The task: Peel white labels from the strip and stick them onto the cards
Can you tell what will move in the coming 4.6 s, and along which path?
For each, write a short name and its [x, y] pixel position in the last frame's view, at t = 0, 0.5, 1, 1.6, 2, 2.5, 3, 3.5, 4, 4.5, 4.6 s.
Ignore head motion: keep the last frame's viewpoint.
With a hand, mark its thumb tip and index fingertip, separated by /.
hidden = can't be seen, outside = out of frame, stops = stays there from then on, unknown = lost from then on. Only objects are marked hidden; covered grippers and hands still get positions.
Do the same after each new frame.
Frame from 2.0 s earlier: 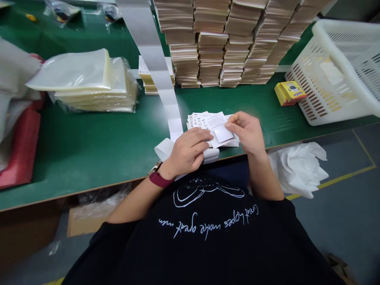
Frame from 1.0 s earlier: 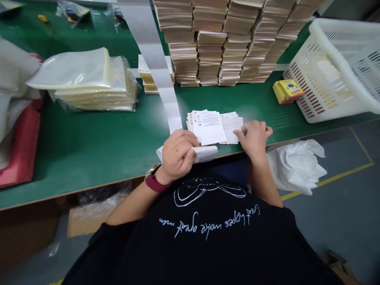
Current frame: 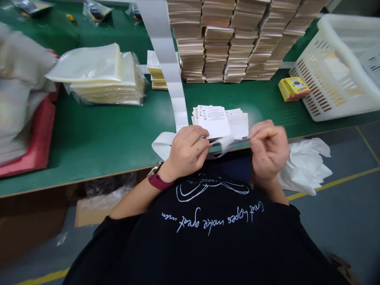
white printed card: [215, 123] [215, 123] [214, 122] [220, 123] [236, 125] [235, 121] [235, 121] hidden hidden hidden hidden
white adhesive label: [240, 141] [218, 127] [216, 129] [221, 130] [237, 131] hidden hidden hidden hidden hidden hidden
white adhesive label: hidden hidden hidden hidden hidden hidden [214, 149] [221, 125] [216, 125] [213, 128] [215, 128]
left hand: [207, 146]/[208, 147] [204, 147]/[209, 147] [207, 146]/[210, 147] [207, 147]/[210, 147] [204, 142]/[202, 150] [206, 145]/[212, 136] [208, 149]/[209, 149] stops
right hand: [252, 135]/[252, 138] [222, 120]/[225, 121] [219, 124]/[225, 118] [228, 121]/[230, 121] [243, 124]/[249, 124] [225, 144]/[225, 146] [222, 147]/[225, 149] [227, 114]/[228, 117] [221, 115]/[221, 118] [212, 122]/[223, 117] [216, 120]/[225, 120]

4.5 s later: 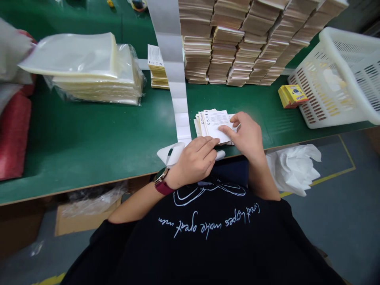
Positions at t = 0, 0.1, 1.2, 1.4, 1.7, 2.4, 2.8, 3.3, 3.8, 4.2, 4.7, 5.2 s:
white printed card: [218, 127] [220, 127] [244, 131] [245, 130] [245, 130] hidden hidden hidden hidden hidden hidden hidden
white adhesive label: [220, 134] [221, 134] [244, 137] hidden hidden hidden hidden hidden hidden hidden hidden hidden
white adhesive label: hidden hidden hidden hidden [222, 168] [226, 130] [223, 131] [222, 135] [223, 133] [224, 137] stops
left hand: [213, 157]/[216, 157] [212, 156]/[217, 156] [213, 154]/[206, 159] [211, 153]/[207, 158] [215, 169]/[210, 172] [211, 155]/[213, 158] [211, 154]/[213, 156] [212, 155]/[212, 157] [210, 156]/[213, 159] stops
right hand: [219, 128]/[229, 123] [222, 125]/[231, 126] [238, 144]/[243, 133] [230, 157]/[233, 158] [231, 166]/[234, 170] [230, 119]/[235, 121] [227, 123]/[229, 124] [222, 127]/[230, 126] [226, 121]/[232, 106] [227, 146]/[219, 130] [227, 145]/[220, 132] [229, 143]/[221, 132]

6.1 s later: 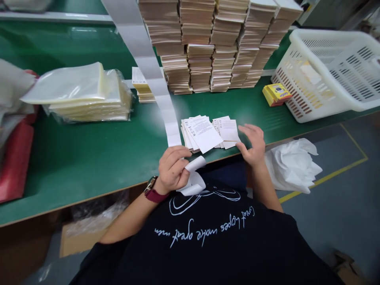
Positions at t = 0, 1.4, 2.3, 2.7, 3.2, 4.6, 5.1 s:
long white label strip: [169, 115] [165, 101] [165, 114] stops
white printed card: [206, 135] [206, 135] [203, 133] [206, 134] [229, 133] hidden hidden
white adhesive label: hidden [235, 138] [206, 141] [209, 141] [231, 139] hidden hidden
left hand: [190, 167]/[191, 167] [193, 159]/[197, 156] [192, 160]/[196, 160] [193, 161]/[196, 160] [191, 157]/[190, 160] [195, 159]/[199, 158] [197, 158]/[200, 159]
right hand: [235, 145]/[236, 131] [246, 134]/[244, 136] [208, 132]/[209, 124] [210, 131]/[219, 134] [233, 129]/[238, 129] [212, 129]/[217, 130] [211, 131]/[212, 132]

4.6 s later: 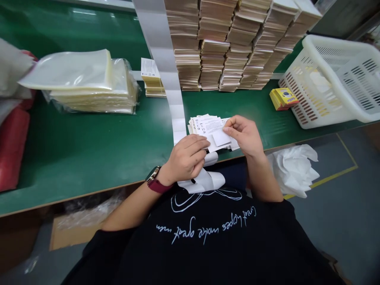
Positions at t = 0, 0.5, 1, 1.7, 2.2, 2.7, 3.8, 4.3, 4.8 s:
white printed card: [216, 133] [214, 133] [235, 132] [234, 134] [234, 134] hidden hidden hidden hidden
white printed card: hidden hidden [210, 132] [210, 132] [210, 132] [210, 132] [218, 130] [236, 136] [236, 137]
white adhesive label: [221, 138] [216, 141] [235, 138] hidden hidden hidden hidden hidden hidden
white adhesive label: hidden hidden hidden [219, 161] [232, 132] [212, 137] [220, 137] [238, 141] hidden
left hand: [202, 158]/[207, 158] [205, 158]/[207, 158] [201, 155]/[198, 158] [211, 165]/[217, 162] [203, 160]/[206, 160] [204, 161]/[206, 159] [204, 161]/[207, 161] [206, 164]/[202, 165] [201, 158]/[204, 164]
right hand: [222, 129]/[226, 130] [220, 131]/[221, 132] [235, 132]/[242, 135] [224, 162]/[228, 163] [236, 128]/[241, 129] [214, 130]/[218, 132] [224, 125]/[228, 130] [235, 149]/[238, 138] [219, 166]/[220, 167]

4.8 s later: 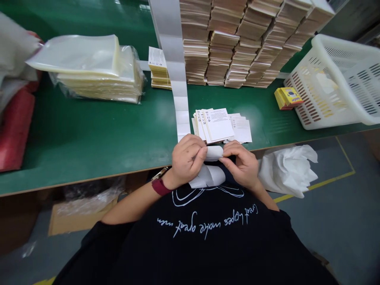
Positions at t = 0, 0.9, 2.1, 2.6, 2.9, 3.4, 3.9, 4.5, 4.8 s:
long white label strip: [181, 105] [180, 104] [179, 103] [179, 104] [179, 103] [182, 103] [196, 100] [202, 85] [192, 88]
white printed card: [219, 124] [219, 124] [223, 122] [228, 123] [234, 121] [229, 122] [229, 122] [235, 120] [237, 121]
white adhesive label: [215, 152] [231, 127] [224, 130] [228, 131] hidden hidden hidden hidden hidden
white adhesive label: hidden hidden hidden hidden hidden hidden [234, 154] [250, 108] [248, 107]
left hand: [205, 148]/[207, 156] [208, 149]/[213, 149] [208, 151]/[212, 150] [208, 149]/[213, 150] [205, 150]/[205, 151] [208, 151]/[207, 153] [228, 159]/[232, 157] [213, 144]/[223, 140] [206, 149]/[214, 147]
right hand: [222, 158]/[223, 159] [236, 118]/[239, 119] [223, 120]/[227, 122] [234, 117]/[236, 126] [244, 128]/[250, 125] [241, 145]/[244, 137] [237, 155]/[241, 154] [240, 135]/[257, 119] [241, 131]/[253, 116]

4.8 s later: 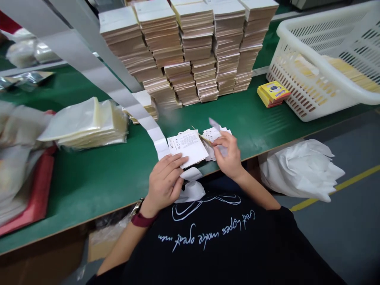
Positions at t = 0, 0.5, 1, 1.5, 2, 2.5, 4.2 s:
long white label strip: [151, 127] [148, 133] [147, 137] [150, 137] [151, 136] [147, 138] [120, 158]
white printed card: [192, 149] [192, 149] [192, 149] [192, 149] [192, 148] [220, 144] [221, 146]
white adhesive label: [215, 125] [187, 154] [191, 154] [193, 158] [196, 155] [223, 149] hidden
left hand: [181, 177]/[188, 174] [184, 180]/[189, 177] [182, 180]/[186, 177] [184, 179]/[189, 176] [185, 181]/[189, 178] [181, 183]/[180, 183] [126, 178]/[129, 177]
right hand: [218, 148]/[220, 133] [204, 168]/[191, 166] [193, 147]/[192, 146] [192, 149]/[192, 148] [192, 149]/[206, 148] [221, 143]/[229, 136] [218, 172]/[231, 152]

